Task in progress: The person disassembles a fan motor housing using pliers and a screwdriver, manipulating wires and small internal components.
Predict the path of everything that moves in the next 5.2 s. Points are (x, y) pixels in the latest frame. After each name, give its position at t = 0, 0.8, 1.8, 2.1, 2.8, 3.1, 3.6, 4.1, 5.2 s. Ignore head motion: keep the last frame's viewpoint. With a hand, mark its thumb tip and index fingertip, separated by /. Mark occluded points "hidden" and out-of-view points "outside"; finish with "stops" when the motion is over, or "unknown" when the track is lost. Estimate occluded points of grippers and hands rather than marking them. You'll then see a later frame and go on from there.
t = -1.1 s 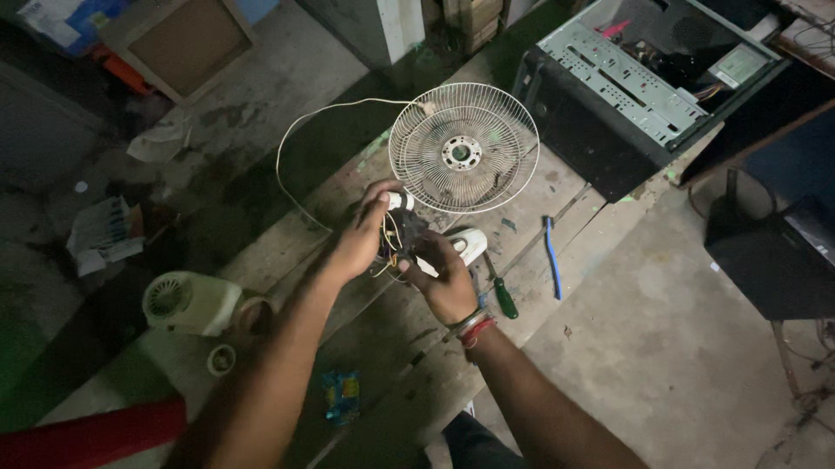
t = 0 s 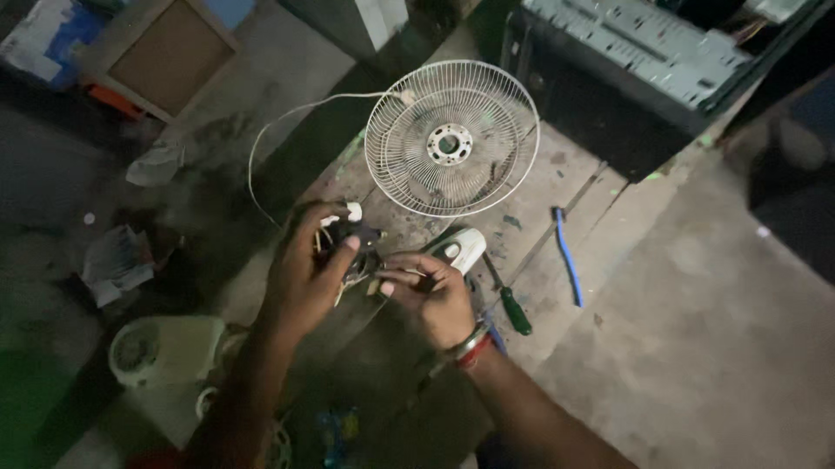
black and grey fan motor: (350, 250) (318, 267) (359, 305) (393, 306) (426, 300) (431, 300) (431, 301) (437, 309) (429, 300)
white fan base with dial: (457, 250) (457, 250) (497, 190) (493, 184) (552, 197) (574, 220) (570, 231) stops
left hand: (354, 246)/(343, 215) (335, 282)/(308, 238) (359, 322)/(333, 278) (398, 329)/(375, 284) (444, 336)/(420, 288) (440, 334)/(424, 286) (435, 335)/(420, 285) (440, 338)/(425, 299) (440, 331)/(435, 316)
right hand: (390, 290)/(390, 264) (361, 279)/(361, 259) (483, 227)/(494, 214) (484, 209)/(492, 195) (527, 227)/(564, 196) (554, 247)/(585, 228) (479, 329)/(476, 313) (460, 340)/(459, 324) (451, 340)/(454, 332)

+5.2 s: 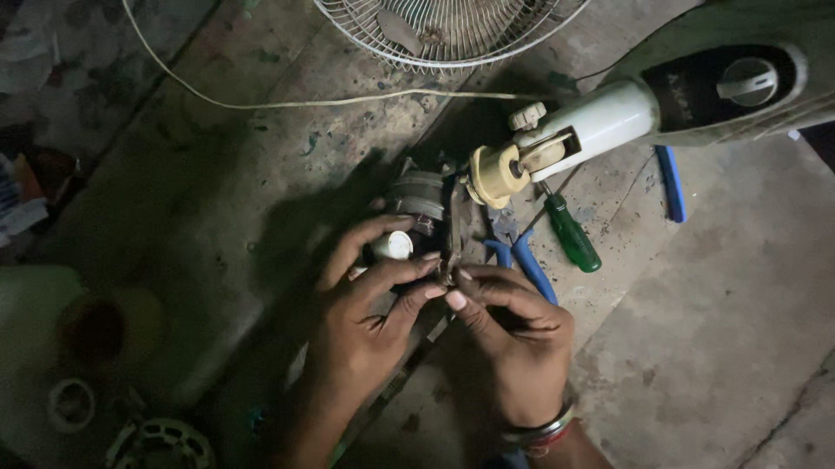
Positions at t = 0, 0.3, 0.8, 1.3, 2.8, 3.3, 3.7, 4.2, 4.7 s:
black and grey fan motor: (415, 228) (412, 226) (430, 216) (446, 229) (433, 236) (444, 225) (454, 206) stops
left hand: (437, 286)/(428, 260) (430, 280)/(417, 267) (428, 283)/(442, 244) (434, 303)/(420, 268) (426, 300)/(406, 269) (380, 291)/(353, 248) (244, 312)/(253, 291) (176, 337)/(169, 321) (174, 338)/(179, 319)
right hand: (456, 300)/(461, 284) (451, 300)/(457, 281) (459, 293)/(463, 279) (468, 266)/(446, 245) (446, 311)/(455, 270) (468, 336)/(474, 314) (330, 315)/(324, 300) (249, 224)/(247, 213) (253, 217)/(251, 192)

